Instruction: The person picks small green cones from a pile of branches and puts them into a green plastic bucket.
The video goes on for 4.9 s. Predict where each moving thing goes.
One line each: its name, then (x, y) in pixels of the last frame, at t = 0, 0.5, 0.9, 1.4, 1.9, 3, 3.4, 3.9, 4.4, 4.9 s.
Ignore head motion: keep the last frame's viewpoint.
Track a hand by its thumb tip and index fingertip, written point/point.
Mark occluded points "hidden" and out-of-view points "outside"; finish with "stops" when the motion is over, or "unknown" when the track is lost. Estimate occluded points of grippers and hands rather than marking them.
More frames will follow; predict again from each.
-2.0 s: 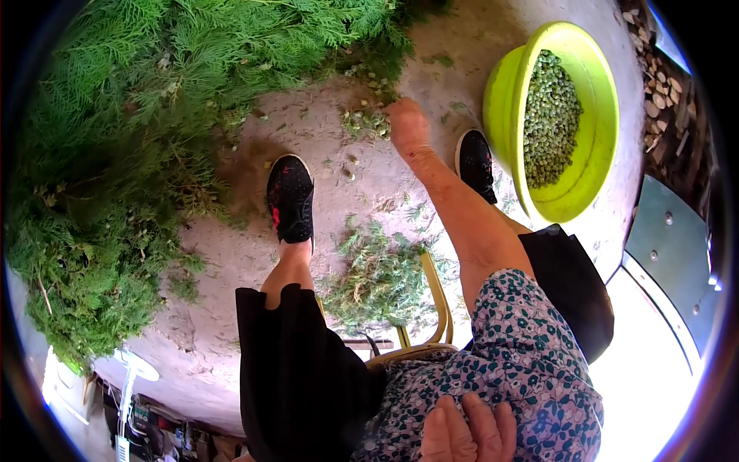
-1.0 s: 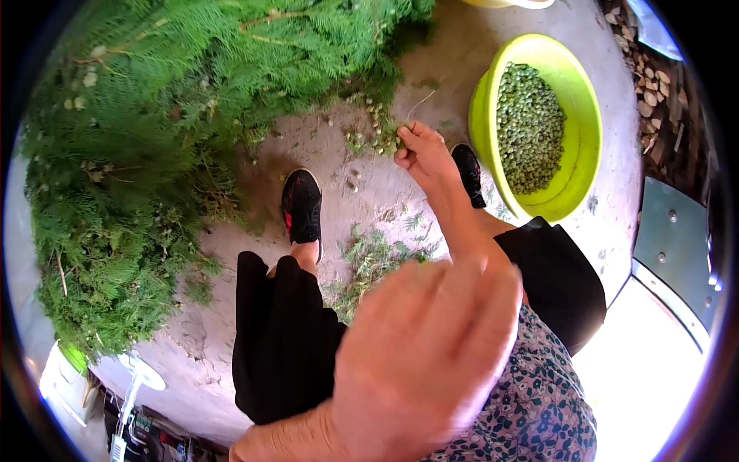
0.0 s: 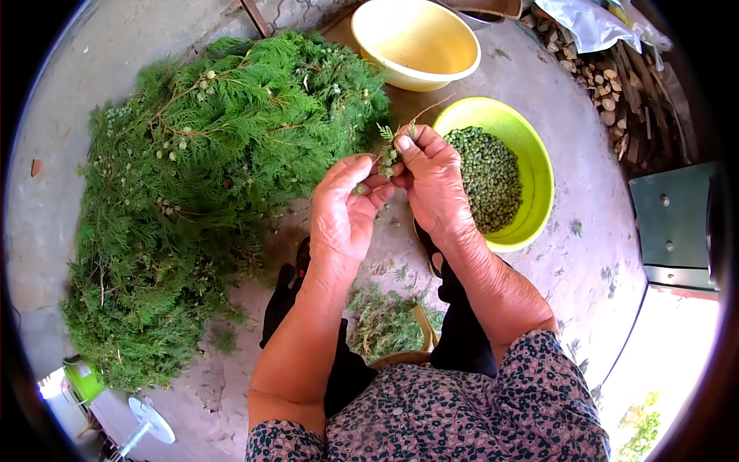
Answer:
handful of small green cones: (361, 188) (366, 183) (370, 178) (364, 183) (291, 174) (255, 209) (263, 202) (276, 205) (270, 196) (306, 209)
left hand: (358, 162)/(368, 161) (374, 160)/(379, 155) (364, 152)/(370, 157) (361, 151)/(366, 156) (282, 147)/(290, 146) (239, 178)/(268, 167) (246, 176)/(266, 164) (246, 180)/(268, 179) (248, 173)/(272, 169) (315, 165)/(317, 169)
right hand: (400, 137)/(399, 139) (392, 137)/(389, 138) (394, 134)/(393, 135) (389, 136)/(387, 137) (393, 225)/(387, 221) (361, 263)/(354, 253) (350, 234)/(347, 226) (306, 196)/(303, 183) (398, 228)/(397, 221) (381, 179)/(376, 174)

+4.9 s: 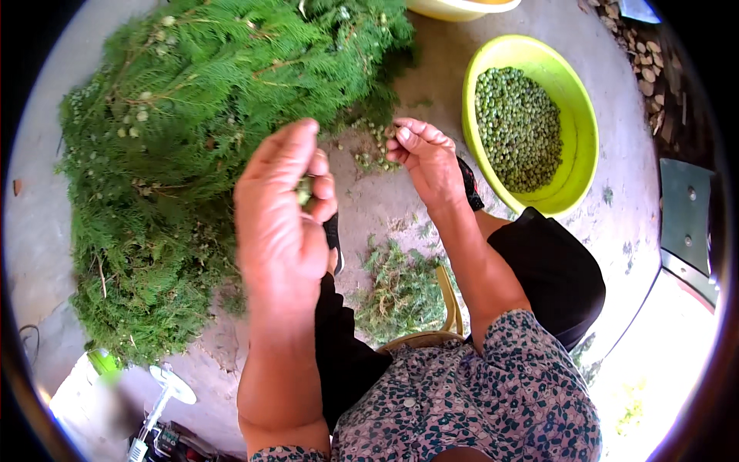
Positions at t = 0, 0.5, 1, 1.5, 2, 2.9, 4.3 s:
handful of small green cones: (305, 192) (354, 192) (408, 194) (498, 168) (548, 154) hidden hidden
left hand: (316, 125)/(319, 129) (415, 158)/(411, 156) (425, 150)/(423, 153) (492, 201)/(492, 193) (492, 194)/(503, 145) (306, 213)/(307, 200) (197, 165)/(200, 161)
right hand: (410, 131)/(404, 123) (409, 147)/(398, 152) (422, 197)/(417, 198) (449, 197)/(430, 199) (576, 145)/(559, 137) (585, 164)/(569, 149) (508, 123)/(490, 113)

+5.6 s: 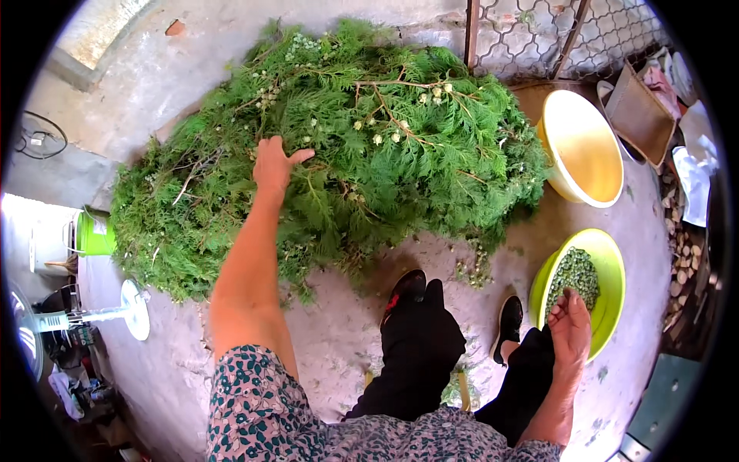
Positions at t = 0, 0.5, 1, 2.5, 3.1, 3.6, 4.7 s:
leafy cypress branch with cones: (318, 185) (305, 194) (393, 208) (531, 236) (535, 232) (535, 243) (544, 300)
left hand: (307, 150)/(278, 141) (252, 171)/(243, 171) (355, 176)/(351, 173) (506, 219)/(499, 209) (515, 237)/(511, 220) (509, 233)/(504, 225) (536, 284)/(529, 276)
right hand: (579, 299)/(570, 291) (579, 304)/(572, 296) (584, 311)/(578, 304) (520, 275)/(524, 260) (510, 288)/(525, 268) (546, 282)/(540, 271) (550, 309)/(566, 299)

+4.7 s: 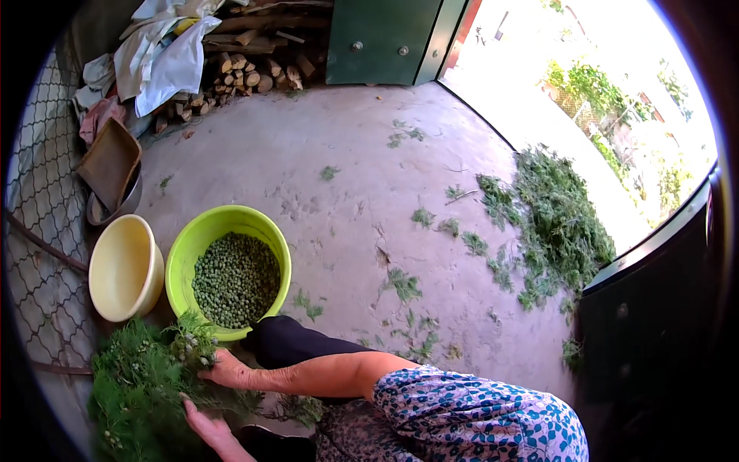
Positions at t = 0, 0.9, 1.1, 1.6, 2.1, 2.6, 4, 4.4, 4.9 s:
leafy cypress branch with cones: (199, 375) (216, 391) (222, 395) (229, 395) (236, 398) (248, 405) (246, 414) (249, 414) (254, 416)
left hand: (184, 395)/(189, 387) (191, 400)/(194, 392) (196, 400)/(192, 397) (240, 400)/(225, 387) (242, 398)/(237, 394) (230, 406)/(213, 405) (247, 410)/(229, 406) stops
right hand: (200, 374)/(191, 354) (245, 399)/(251, 390) (241, 379)/(242, 374) (234, 395)/(230, 386) (239, 395)/(244, 388) (241, 370)/(234, 364) (254, 405)/(234, 394) (254, 411)/(240, 398) (245, 398)/(245, 398)

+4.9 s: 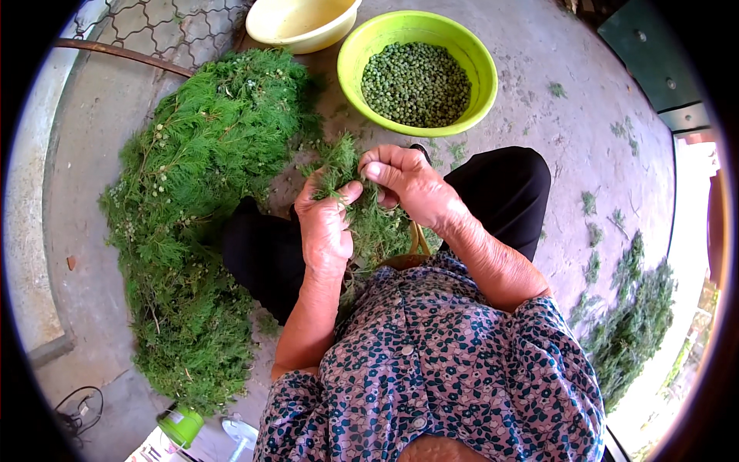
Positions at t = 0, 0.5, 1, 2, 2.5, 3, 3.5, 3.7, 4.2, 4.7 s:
leafy cypress branch with cones: (353, 194) (355, 195) (351, 187) (352, 190) (342, 200) (341, 197) (340, 198) (337, 194) (330, 187) (339, 158)
left hand: (356, 186)/(340, 160) (346, 180)/(327, 164) (373, 182)/(362, 168) (366, 177)/(357, 164) (319, 183)/(314, 176) (335, 185)/(325, 176) (314, 178)/(316, 175) (293, 178)/(307, 183) (276, 179)/(279, 203) (275, 180)/(270, 176)
right hand: (365, 171)/(363, 171) (394, 145)/(386, 145) (368, 150)/(365, 141) (370, 145)/(371, 138) (371, 164)/(368, 163) (356, 187)/(356, 171) (398, 116)/(393, 119) (434, 61)/(448, 45) (350, 212)/(365, 230) (350, 178)/(350, 168)

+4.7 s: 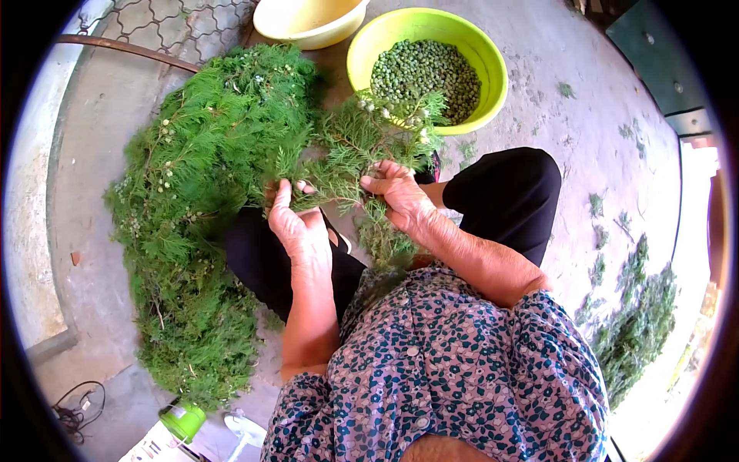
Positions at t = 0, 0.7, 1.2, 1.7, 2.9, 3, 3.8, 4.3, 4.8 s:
leafy cypress branch with cones: (349, 156) (358, 149) (351, 168) (354, 193) (367, 206) (367, 205) (364, 202) (367, 201) (361, 200)
left hand: (283, 178)/(278, 174) (354, 158)/(348, 150) (345, 156)/(335, 146) (342, 165)/(337, 160) (353, 168)/(353, 165) (356, 169)/(356, 166) (335, 165)/(338, 165) (331, 164)/(335, 165) (307, 160)/(313, 180)
right hand: (360, 177)/(359, 167) (356, 187)/(352, 175) (353, 214)/(347, 200) (374, 193)/(376, 186) (383, 149)/(381, 137) (375, 149)/(372, 139) (359, 160)/(360, 163) (408, 113)/(406, 122) (396, 120)/(386, 121)

